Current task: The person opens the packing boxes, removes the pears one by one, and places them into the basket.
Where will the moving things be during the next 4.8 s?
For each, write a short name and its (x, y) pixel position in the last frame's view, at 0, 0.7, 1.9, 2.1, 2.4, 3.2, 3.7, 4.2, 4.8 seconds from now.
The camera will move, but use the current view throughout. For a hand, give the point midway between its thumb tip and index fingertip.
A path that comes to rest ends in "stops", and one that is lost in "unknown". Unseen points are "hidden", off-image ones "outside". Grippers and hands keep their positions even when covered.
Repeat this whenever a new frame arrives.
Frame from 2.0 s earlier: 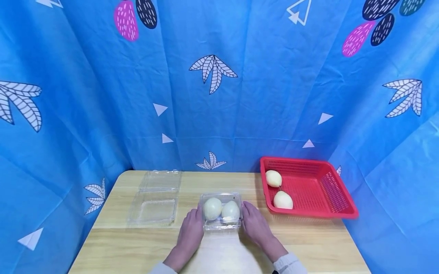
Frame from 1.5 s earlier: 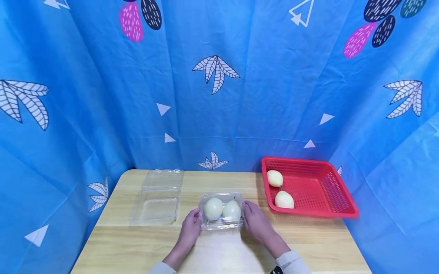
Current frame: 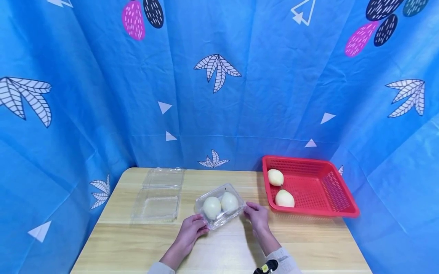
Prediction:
right hand: (242, 206) (232, 212) (223, 218) (223, 219) (222, 219) (223, 220) (224, 219) (223, 220) (233, 211)

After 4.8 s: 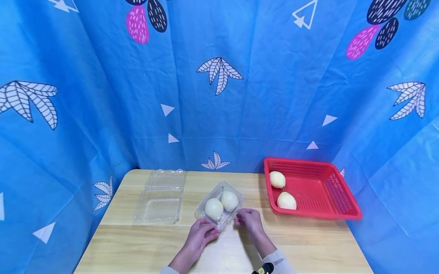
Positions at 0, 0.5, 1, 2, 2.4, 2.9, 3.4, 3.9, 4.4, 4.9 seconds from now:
left hand: (210, 224) (209, 224) (208, 223) (205, 220) (204, 219) (205, 218) (207, 215) (210, 216) (213, 216) (215, 218)
right hand: (235, 213) (239, 204) (236, 208) (239, 212) (238, 214) (238, 214) (232, 219) (227, 222) (225, 223) (223, 224)

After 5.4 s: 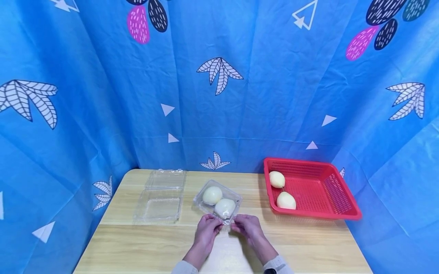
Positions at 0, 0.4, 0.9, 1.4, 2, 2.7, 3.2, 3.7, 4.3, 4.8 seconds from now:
left hand: (216, 219) (216, 219) (217, 219) (217, 219) (218, 220) (219, 221) (219, 221) (214, 218) (204, 210) (200, 208)

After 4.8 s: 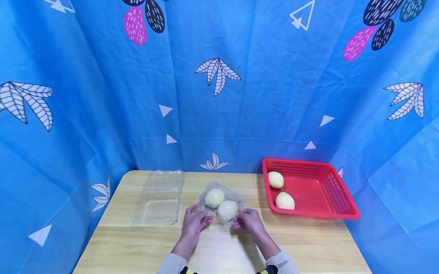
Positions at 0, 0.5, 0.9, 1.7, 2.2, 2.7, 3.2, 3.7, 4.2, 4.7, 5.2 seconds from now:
left hand: (199, 209) (197, 208) (199, 213) (199, 216) (199, 220) stops
right hand: (234, 214) (240, 210) (241, 208) (243, 202) (243, 191) (242, 182) (241, 180) (240, 182) (239, 187) (239, 188) (239, 191)

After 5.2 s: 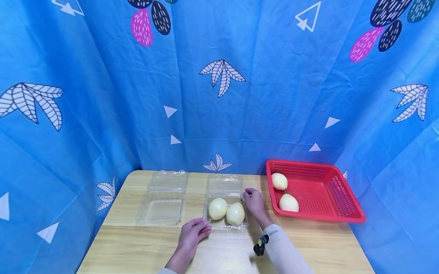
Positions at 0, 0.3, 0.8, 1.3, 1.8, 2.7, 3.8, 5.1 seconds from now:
right hand: (242, 192) (243, 196) (244, 202) (243, 202) (243, 201) (242, 204) (231, 214) (232, 207)

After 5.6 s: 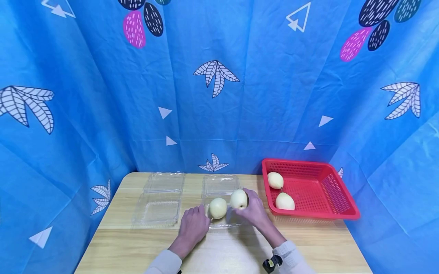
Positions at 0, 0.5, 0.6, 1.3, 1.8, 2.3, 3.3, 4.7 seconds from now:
pale yellow pear: (239, 199) (252, 190) (256, 188) (283, 174) (294, 174) (295, 175) (292, 181) (291, 184)
right hand: (236, 201) (249, 191) (252, 189) (281, 174) (293, 173) (292, 176) (289, 184) (293, 182)

